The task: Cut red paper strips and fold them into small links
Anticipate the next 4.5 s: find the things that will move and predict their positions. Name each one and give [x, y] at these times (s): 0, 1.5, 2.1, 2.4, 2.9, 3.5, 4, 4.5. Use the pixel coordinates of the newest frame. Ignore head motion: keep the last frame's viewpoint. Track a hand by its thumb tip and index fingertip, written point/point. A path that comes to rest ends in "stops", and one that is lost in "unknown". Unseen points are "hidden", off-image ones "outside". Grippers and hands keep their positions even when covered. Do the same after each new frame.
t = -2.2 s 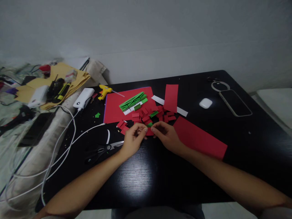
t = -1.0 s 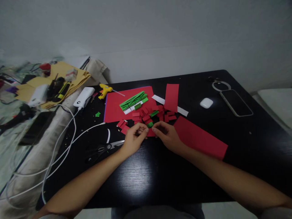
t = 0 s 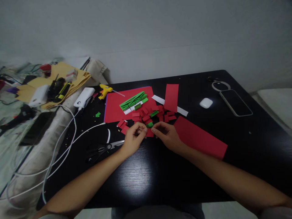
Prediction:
small folded red paper piece: [149, 132] [149, 132] [150, 128] [150, 127] [148, 129] [147, 133] [151, 138] [149, 139]
left hand: [148, 129]/[147, 131] [149, 128]/[146, 125] [149, 128]/[149, 126] [150, 131]/[149, 127] [148, 134]/[149, 128] [142, 134]/[144, 134] [130, 135]/[133, 131] [95, 156]/[99, 148]
right hand: [151, 129]/[153, 130] [151, 134]/[152, 133] [151, 132]/[153, 126] [152, 131]/[152, 125] [151, 132]/[151, 124] [151, 136]/[150, 131] [149, 137]/[151, 130] [148, 137]/[151, 132]

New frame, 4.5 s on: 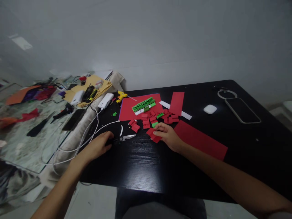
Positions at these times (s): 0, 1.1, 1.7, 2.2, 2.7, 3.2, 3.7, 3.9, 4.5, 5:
black-handled scissors: [119, 140] [144, 112] [149, 132] [149, 132] [151, 133] [151, 134] [150, 135] [151, 133] stops
small folded red paper piece: [154, 135] [168, 99] [167, 117] [164, 119] [162, 122] [161, 124] stops
left hand: [109, 145]/[113, 140] [147, 126]/[140, 125] [144, 139]/[142, 137] [145, 140]/[141, 139] [148, 141]/[143, 140] [149, 143]/[142, 142] [149, 147]/[146, 147] [148, 144]/[141, 143] stops
right hand: [153, 133]/[156, 130] [169, 97]/[172, 92] [168, 118]/[170, 113] [166, 120]/[170, 117] [164, 123]/[167, 120] [162, 126]/[165, 121] [161, 125]/[161, 120] [162, 125]/[162, 120] stops

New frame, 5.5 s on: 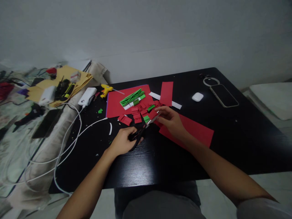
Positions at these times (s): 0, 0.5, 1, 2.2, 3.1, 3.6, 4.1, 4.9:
right hand: [155, 118]/[155, 111] [156, 121]/[157, 117] [155, 120]/[155, 116] [155, 119]/[155, 112] [155, 119]/[155, 112] [155, 120]/[155, 112] [156, 120]/[156, 112] [156, 119]/[158, 113]

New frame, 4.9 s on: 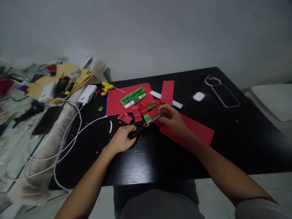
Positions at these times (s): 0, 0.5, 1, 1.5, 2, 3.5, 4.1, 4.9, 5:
black-handled scissors: [144, 127] [143, 126] [143, 126] [143, 126] [143, 126] [132, 115] [135, 116] [139, 116] [138, 117]
small folded red paper piece: [154, 116] [154, 116] [154, 116] [154, 116] [154, 116] [153, 123] [148, 129] [152, 123] [152, 122]
left hand: [140, 135]/[134, 137] [140, 135]/[133, 138] [139, 134]/[133, 138] [139, 134]/[134, 138] [138, 134]/[133, 137] [142, 127]/[139, 128] [148, 132]/[141, 128] [142, 131]/[134, 132] [141, 133]/[133, 130]
right hand: [156, 118]/[159, 111] [156, 118]/[159, 112] [156, 118]/[159, 112] [156, 118]/[159, 112] [156, 118]/[159, 112] [151, 121]/[152, 119] [147, 125]/[148, 122] [150, 119]/[151, 122] [152, 119]/[153, 120]

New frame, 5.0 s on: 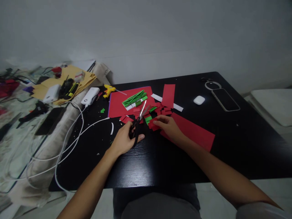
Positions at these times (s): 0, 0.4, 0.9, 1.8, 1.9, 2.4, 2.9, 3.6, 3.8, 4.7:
black-handled scissors: [139, 120] [141, 126] stops
left hand: [142, 135]/[134, 132] [137, 135]/[132, 136] stops

